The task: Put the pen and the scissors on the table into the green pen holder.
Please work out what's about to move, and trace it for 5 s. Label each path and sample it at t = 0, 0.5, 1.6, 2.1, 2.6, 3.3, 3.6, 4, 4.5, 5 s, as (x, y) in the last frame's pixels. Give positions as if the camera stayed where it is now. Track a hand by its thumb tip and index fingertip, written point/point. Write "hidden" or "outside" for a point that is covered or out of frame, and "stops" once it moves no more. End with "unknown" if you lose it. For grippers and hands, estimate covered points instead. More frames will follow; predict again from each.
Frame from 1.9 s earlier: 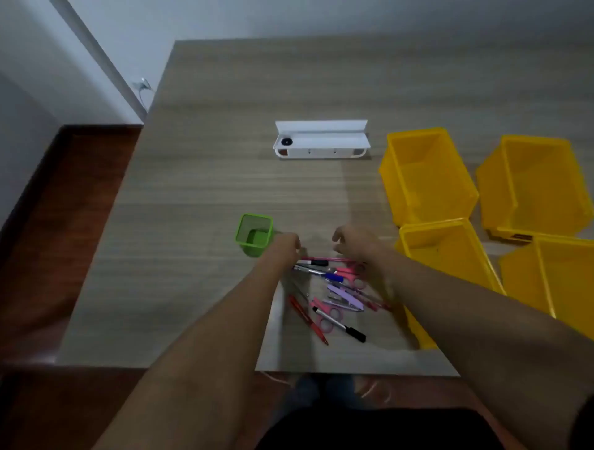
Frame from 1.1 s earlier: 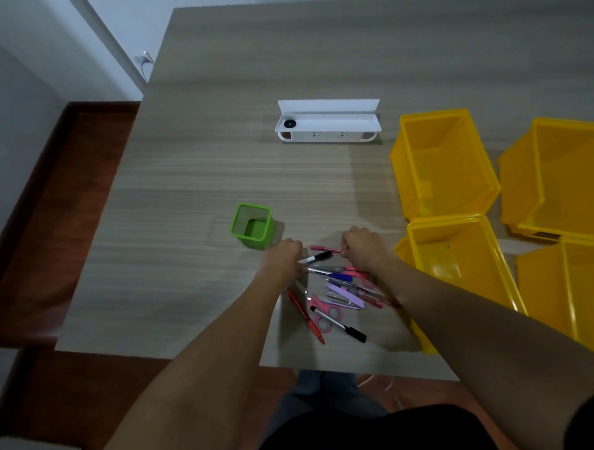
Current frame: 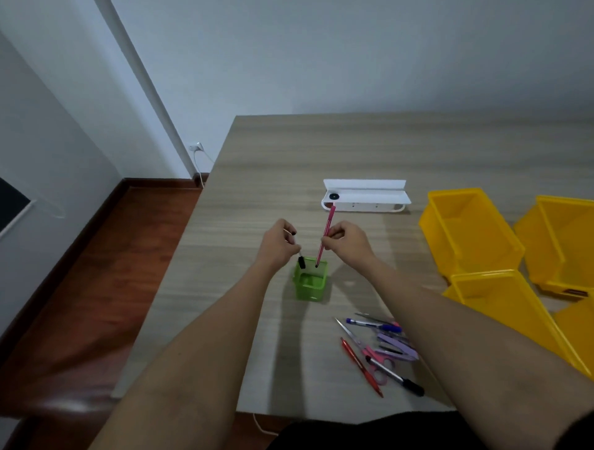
black-capped white marker: (298, 252) (302, 281) (302, 281) (302, 281) (302, 281) hidden hidden hidden hidden hidden
long pink pen: (326, 236) (306, 263) stops
blue-capped marker: (374, 325) (374, 325) (373, 328) (369, 324) (358, 300) (308, 248) (304, 265) (316, 269) stops
purple stapler: (396, 348) (396, 348) (390, 345) (393, 353) (387, 322) (328, 257) (320, 268) (316, 280) hidden hidden
clear pen with pink cap: (408, 343) (408, 343) (408, 343) (408, 343) (408, 343) (408, 343) (408, 343) (408, 343) (408, 343) (390, 339)
left hand: (296, 249)/(293, 236) (314, 240)/(308, 231) (360, 329)/(359, 323) (356, 325)/(354, 320) (361, 291)/(357, 280) (309, 233)/(303, 226) (304, 253)/(301, 246) (316, 238)/(311, 234) (359, 282)/(355, 279) (362, 347)/(346, 345)
right hand: (324, 240)/(329, 238) (337, 257)/(337, 248) (387, 349)/(392, 339) (398, 367)/(396, 346) (394, 331)/(395, 316) (333, 252)/(333, 240) (322, 263)/(322, 252) (335, 257)/(336, 247) (383, 294)/(386, 287) (388, 346)/(388, 344)

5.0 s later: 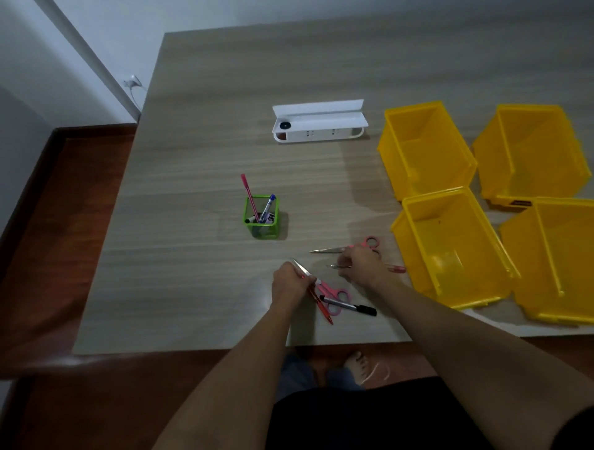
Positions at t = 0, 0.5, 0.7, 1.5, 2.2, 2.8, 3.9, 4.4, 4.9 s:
red pen: (319, 304) (313, 299) (305, 296) (251, 181) (256, 216) (256, 216) (256, 216) hidden hidden
clear pen with pink cap: (345, 267) (341, 267) (339, 260) (277, 181) (269, 203) hidden hidden hidden hidden
black-capped white marker: (348, 305) (348, 305) (348, 305) (348, 305) (348, 305) (348, 305) (319, 261) (259, 175) (248, 184)
clear pen with red cap: (390, 268) (390, 268) (390, 268) (390, 268) (390, 268) (390, 268) (338, 252) (266, 201) (217, 177)
left hand: (316, 278)/(302, 278) (323, 279)/(303, 282) (313, 276)/(299, 281) (247, 170)/(243, 166) (258, 175)/(253, 168) (312, 229)/(310, 226) (316, 257)/(308, 249) (254, 157)/(242, 155) (247, 174)/(240, 166)
right hand: (342, 274)/(342, 272) (338, 269)/(339, 264) (331, 260)/(334, 258) (275, 158)/(279, 157) (266, 175)/(278, 169) (342, 227)/(344, 225) (329, 246)/(327, 244) (272, 163)/(276, 160) (253, 164)/(257, 160)

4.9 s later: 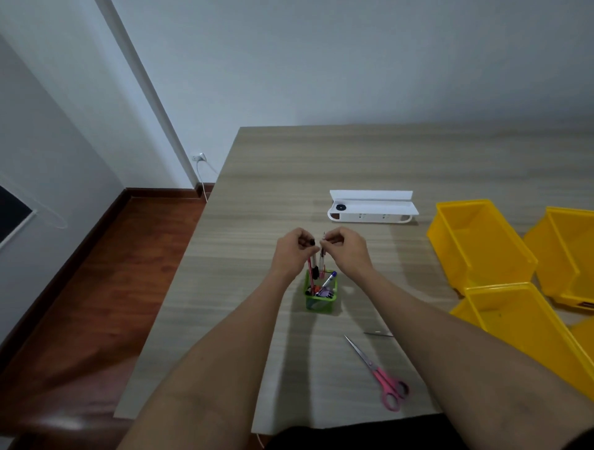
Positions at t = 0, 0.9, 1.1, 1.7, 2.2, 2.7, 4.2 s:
black-capped white marker: (314, 259) (317, 281) (317, 281) (317, 281) (317, 281) hidden hidden
pink-handled scissors: (380, 375) (380, 375) (380, 375) (384, 377) (403, 346) (354, 250) (295, 229)
pink-handled scissors: (383, 334) (383, 334) (405, 334) (404, 343) (398, 309) (371, 256) (337, 282)
left hand: (317, 250)/(310, 242) (380, 284)/(373, 278) (385, 327)/(384, 323) (387, 409)/(388, 403) (407, 344)/(396, 343) (331, 221)/(332, 228) (286, 270)/(290, 262)
right hand: (324, 242)/(327, 239) (410, 296)/(405, 292) (426, 329)/(422, 327) (430, 365)/(431, 357) (409, 308)/(408, 301) (381, 239)/(377, 243) (371, 267)/(366, 264)

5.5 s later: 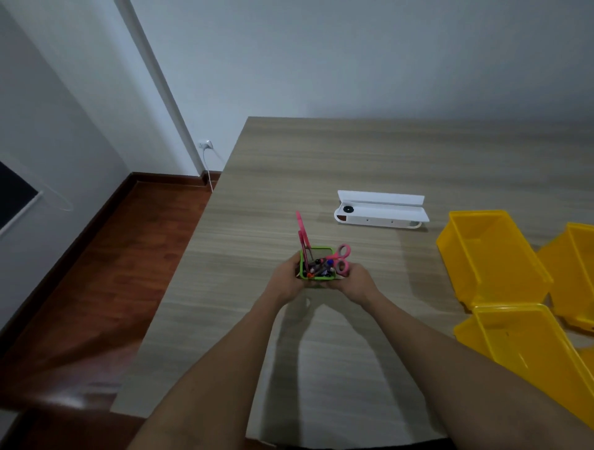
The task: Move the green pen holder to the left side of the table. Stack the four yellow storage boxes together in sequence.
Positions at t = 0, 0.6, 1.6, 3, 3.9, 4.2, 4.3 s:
green pen holder: (317, 265) (258, 235) (229, 218) stops
yellow storage box: (529, 357) (529, 357) (529, 357) (529, 357) (497, 380) (456, 366) (443, 354)
left hand: (322, 286)/(316, 257) (252, 249)/(254, 225) (223, 229)/(225, 213) (407, 282)/(377, 254) (489, 368)/(483, 369) (435, 337)/(430, 339) (420, 323)/(415, 323)
right hand: (321, 284)/(325, 272) (255, 250)/(263, 237) (226, 227)/(232, 223) (418, 290)/(435, 264) (570, 382)/(564, 381) (514, 352)/(520, 370) (497, 339)/(501, 360)

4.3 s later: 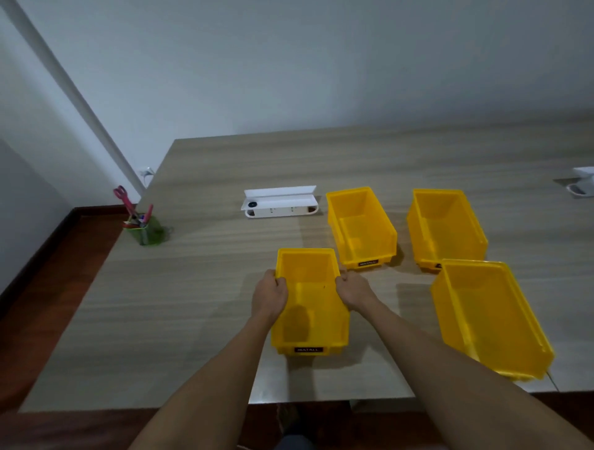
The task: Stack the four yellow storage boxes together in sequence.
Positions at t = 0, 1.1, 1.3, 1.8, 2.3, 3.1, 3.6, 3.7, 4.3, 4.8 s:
yellow storage box: (310, 302) (280, 233) (279, 232) (278, 256) stops
yellow storage box: (361, 227) (361, 227) (361, 227) (361, 227) (358, 240) (288, 192) (273, 203) (272, 203) (270, 200) (273, 212)
left hand: (280, 276)/(281, 279) (252, 222)/(258, 218) (252, 219)/(251, 215) (308, 190)/(300, 181) (338, 217)/(337, 220) (257, 163)/(257, 168) (244, 180)/(246, 184) (244, 181)/(247, 184) (244, 183)/(249, 189) (282, 166)/(270, 152)
right hand: (338, 278)/(338, 292) (300, 220)/(295, 222) (298, 220)/(297, 220) (339, 197)/(346, 182) (376, 214)/(383, 210) (308, 162)/(311, 168) (292, 176)/(297, 180) (292, 176)/(295, 180) (292, 177)/(293, 186) (311, 172)/(320, 158)

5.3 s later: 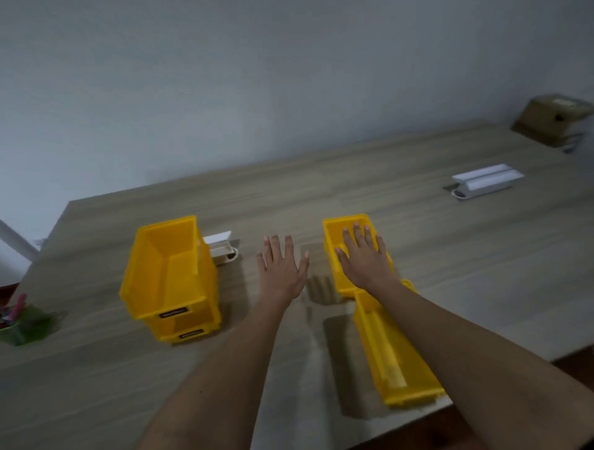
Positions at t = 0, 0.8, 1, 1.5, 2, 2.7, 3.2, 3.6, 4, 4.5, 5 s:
yellow storage box: (397, 348) (397, 348) (369, 345) (267, 261) (156, 227) (150, 233) (152, 234) (155, 234) (155, 241) stops
left hand: (306, 253)/(287, 235) (358, 326)/(345, 300) (332, 315)/(327, 297) (225, 231)/(223, 217) (109, 194)/(120, 187) (107, 206)/(119, 203) (102, 206)/(112, 197) (106, 207)/(109, 202) (152, 173)/(134, 156) (297, 186)/(281, 172) (339, 238)/(329, 243)
right hand: (338, 249)/(348, 228) (415, 317)/(415, 311) (389, 308)/(387, 305) (294, 222)/(294, 221) (185, 183)/(191, 181) (171, 193)/(173, 181) (172, 195)/(176, 185) (171, 196)/(176, 186) (191, 174)/(202, 155) (336, 187)/(344, 170) (372, 239)/(382, 231)

